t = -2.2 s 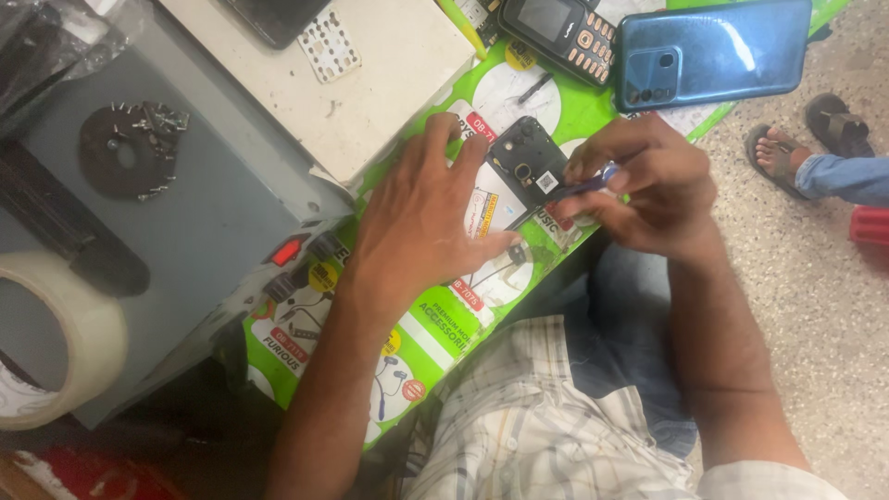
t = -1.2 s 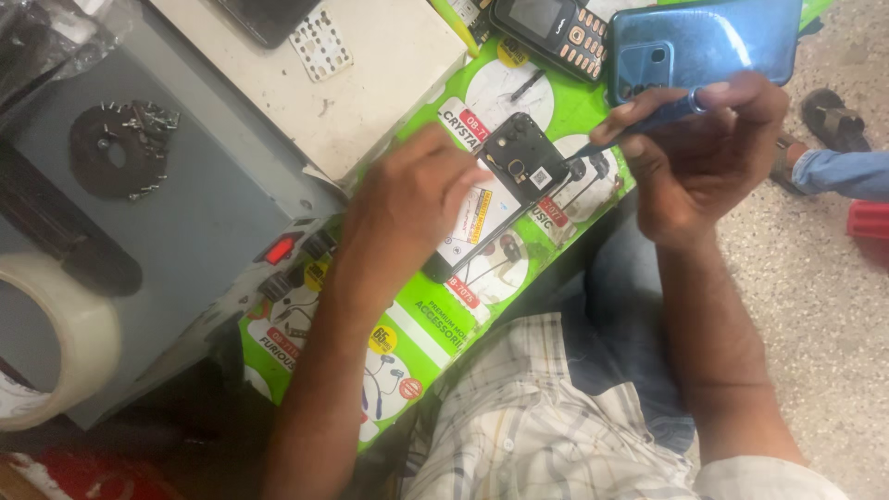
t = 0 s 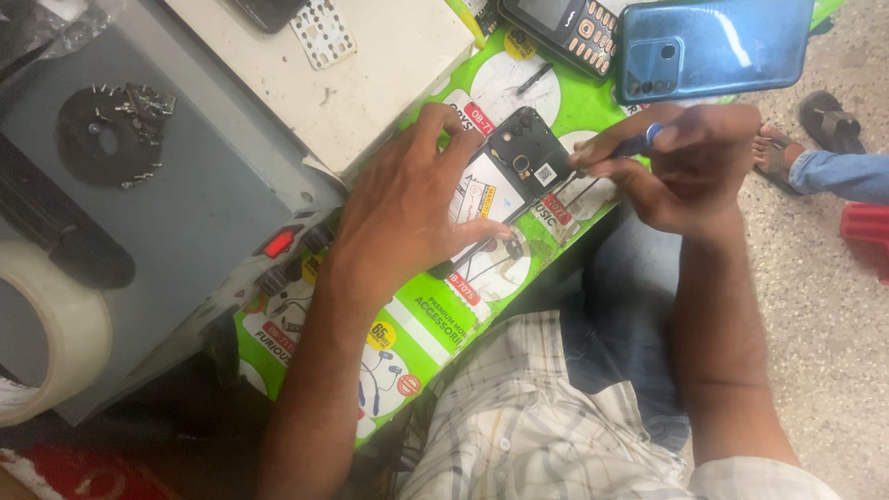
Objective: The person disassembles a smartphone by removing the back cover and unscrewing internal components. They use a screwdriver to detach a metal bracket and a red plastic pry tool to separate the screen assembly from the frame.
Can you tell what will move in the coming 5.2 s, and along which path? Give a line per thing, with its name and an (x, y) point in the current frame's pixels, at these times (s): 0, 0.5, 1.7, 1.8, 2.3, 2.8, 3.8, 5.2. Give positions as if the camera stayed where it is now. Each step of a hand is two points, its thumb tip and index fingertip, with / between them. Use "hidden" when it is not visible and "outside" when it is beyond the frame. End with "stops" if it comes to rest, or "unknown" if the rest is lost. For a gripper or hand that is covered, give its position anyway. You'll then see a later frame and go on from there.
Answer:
blue precision screwdriver: (621, 149) (600, 148) (649, 118) (643, 117) (643, 117) (648, 112) (635, 110) (617, 135)
right hand: (607, 161)/(659, 126) (587, 169)/(643, 129) (616, 133)/(711, 79) (627, 126)/(710, 69) (619, 131)/(708, 69) (623, 127)/(714, 65) (614, 125)/(700, 68) (598, 150)/(680, 106)

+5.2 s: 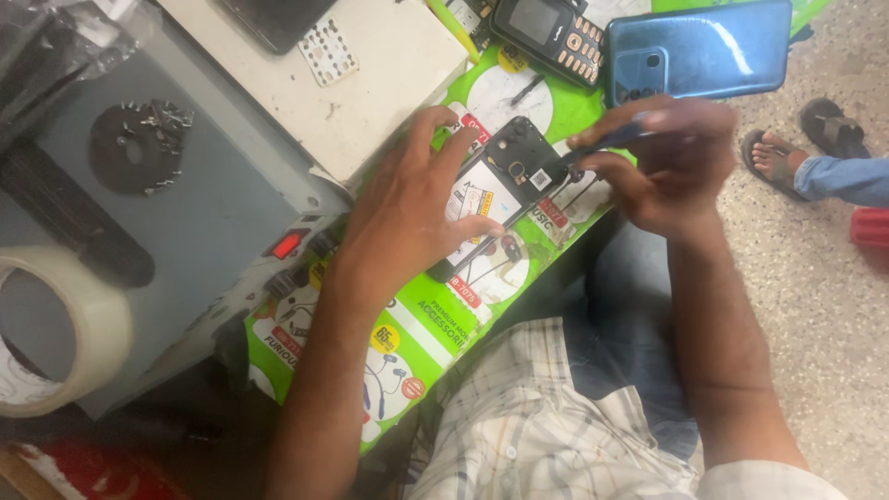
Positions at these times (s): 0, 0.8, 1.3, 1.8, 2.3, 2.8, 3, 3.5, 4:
blue precision screwdriver: (607, 142) (620, 120) (641, 119) (620, 129) (622, 128) (615, 127) (616, 126) (597, 156) (600, 161)
left hand: (499, 233)/(472, 136) (505, 212)/(498, 147) (494, 178)/(474, 174) (472, 170)/(460, 152) (474, 172)/(465, 153) (477, 172)/(468, 154) stops
right hand: (591, 156)/(664, 113) (592, 137)/(681, 89) (613, 134)/(706, 89) (599, 142)/(662, 100) (601, 144)/(666, 95) (597, 141)/(659, 92) (595, 143)/(659, 91) (580, 179)/(636, 134) (585, 176)/(642, 130)

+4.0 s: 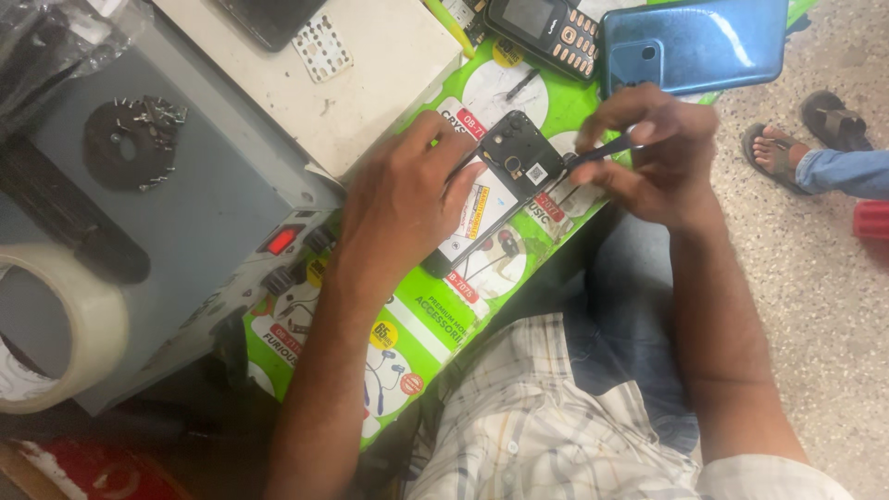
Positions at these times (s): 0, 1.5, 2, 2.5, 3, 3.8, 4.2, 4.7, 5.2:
opened black smartphone: (481, 194) (486, 195) (482, 195) (480, 196) (487, 198) (486, 203) (482, 202) (483, 204) (495, 219)
blue precision screwdriver: (596, 154) (614, 118) (586, 105) (572, 136) (545, 152) (526, 161) (520, 168) (534, 171) (592, 104)
black motherboard cover plate with QR sticker: (521, 153) (521, 153) (521, 153) (521, 153) (521, 153) (521, 153) (521, 153) (521, 153) (537, 188)
left hand: (477, 169)/(467, 152) (504, 181)/(484, 180) (461, 156)/(442, 127) (471, 161)/(453, 134) (502, 205)/(484, 142) (504, 209)/(484, 149) (501, 208)/(482, 149) (498, 211)/(477, 148) (498, 230)/(501, 162)
right hand: (582, 170)/(637, 122) (576, 143)/(674, 80) (525, 191)/(553, 130) (519, 193)/(555, 151) (524, 196)/(548, 173) (552, 201)/(557, 174) (561, 193)/(560, 173) (553, 204)/(542, 184) (609, 83)/(610, 61)

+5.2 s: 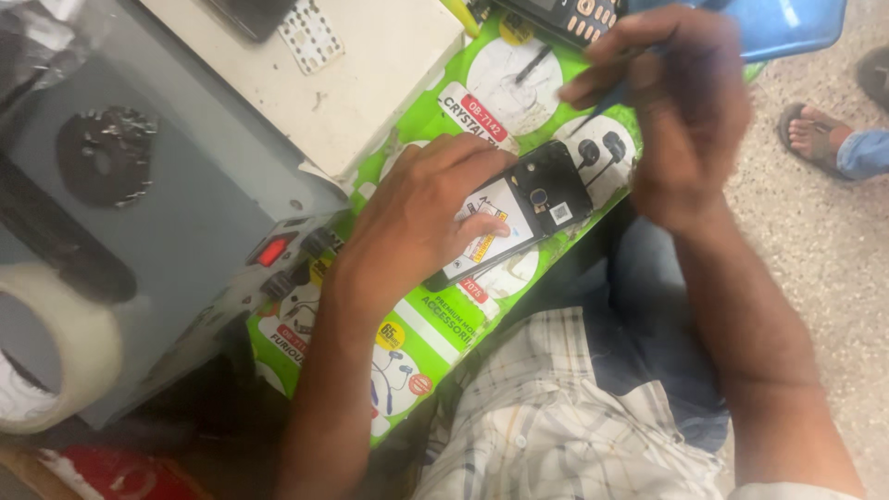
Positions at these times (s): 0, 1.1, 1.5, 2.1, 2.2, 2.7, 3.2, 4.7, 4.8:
opened black smartphone: (504, 219) (503, 219) (503, 207) (500, 207) (502, 208) (509, 208) (517, 203) (490, 192) (488, 192)
blue precision screwdriver: (611, 94) (634, 84) (642, 80) (586, 99) (588, 94) (568, 110) (570, 106) (601, 102) (581, 111)
black motherboard cover plate with QR sticker: (549, 189) (546, 194) (540, 168) (541, 169) (540, 168) (525, 165) (532, 160) (523, 144) (523, 144)
left hand: (508, 230)/(510, 158) (515, 264)/(508, 135) (521, 247)/(501, 145) (526, 230)/(492, 171) (517, 220)/(489, 176) (514, 192)/(491, 180) (508, 209)/(508, 149) (520, 224)/(495, 113) (519, 224)/(494, 111)
right hand: (632, 70)/(633, 44) (656, 60)/(627, 73) (545, 165)/(574, 96) (513, 189)/(551, 118) (513, 190)/(556, 116) (514, 190)/(559, 109) (515, 186)/(551, 101) (551, 165)/(554, 142) (534, 184)/(543, 150)

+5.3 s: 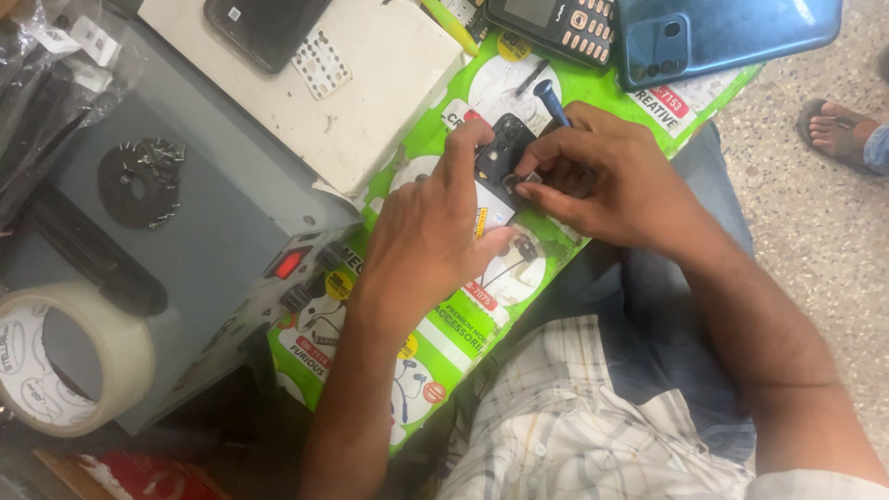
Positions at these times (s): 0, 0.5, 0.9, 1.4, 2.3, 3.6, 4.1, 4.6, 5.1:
opened black smartphone: (478, 204) (478, 204) (477, 204) (475, 204) (475, 203) (472, 204) (475, 203) (457, 178) (425, 167)
blue precision screwdriver: (556, 108) (555, 123) (617, 67) (570, 130) (520, 193) (533, 173) (619, 107) (644, 61) (582, 72)
black motherboard cover plate with QR sticker: (508, 156) (508, 156) (508, 156) (508, 156) (508, 156) (508, 156) (508, 156) (470, 125) (403, 98)
left hand: (511, 231)/(479, 127) (513, 232)/(481, 126) (512, 231)/(482, 126) (508, 236)/(467, 116) (510, 236)/(467, 114) (504, 236)/(464, 119) (510, 238)/(468, 119) (502, 208)/(436, 104) (461, 158)/(451, 131)
right hand: (524, 196)/(528, 172) (542, 201)/(531, 181) (577, 148)/(554, 111) (542, 155)/(615, 98) (515, 203)/(539, 194) (532, 186)/(573, 165) (596, 127)/(673, 101) (576, 95)/(680, 10) (509, 120)/outside

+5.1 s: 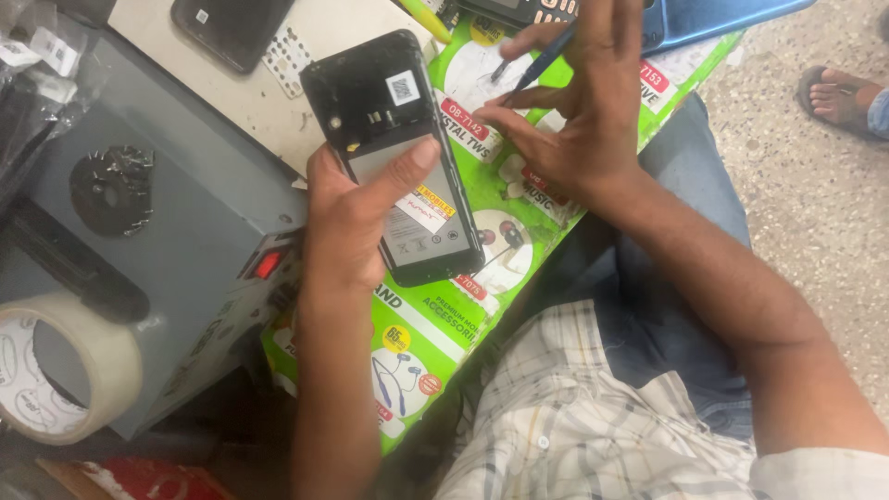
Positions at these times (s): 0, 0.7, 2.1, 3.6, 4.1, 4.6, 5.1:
opened black smartphone: (396, 160) (436, 200) (456, 211) (457, 204) (453, 210) (416, 179) (406, 181)
blue precision screwdriver: (549, 56) (518, 94) hidden (600, 74) (677, 15) (641, 60) (659, 58)
black motherboard cover plate with QR sticker: (369, 92) (449, 137) (591, 54) (517, 94) stops
left hand: (430, 149)/(420, 123) (438, 204)/(444, 122) (441, 233)/(485, 138) (444, 223)/(487, 135) (446, 229)/(487, 141) (412, 190)/(434, 98) (401, 193)/(422, 94)
right hand: (482, 109)/outside (472, 181)/(472, 92) (624, 99)/(551, 76) (534, 124)/(541, 101) (601, 61)/(610, 67) (607, 88)/(621, 85) (642, 101)/(626, 87)

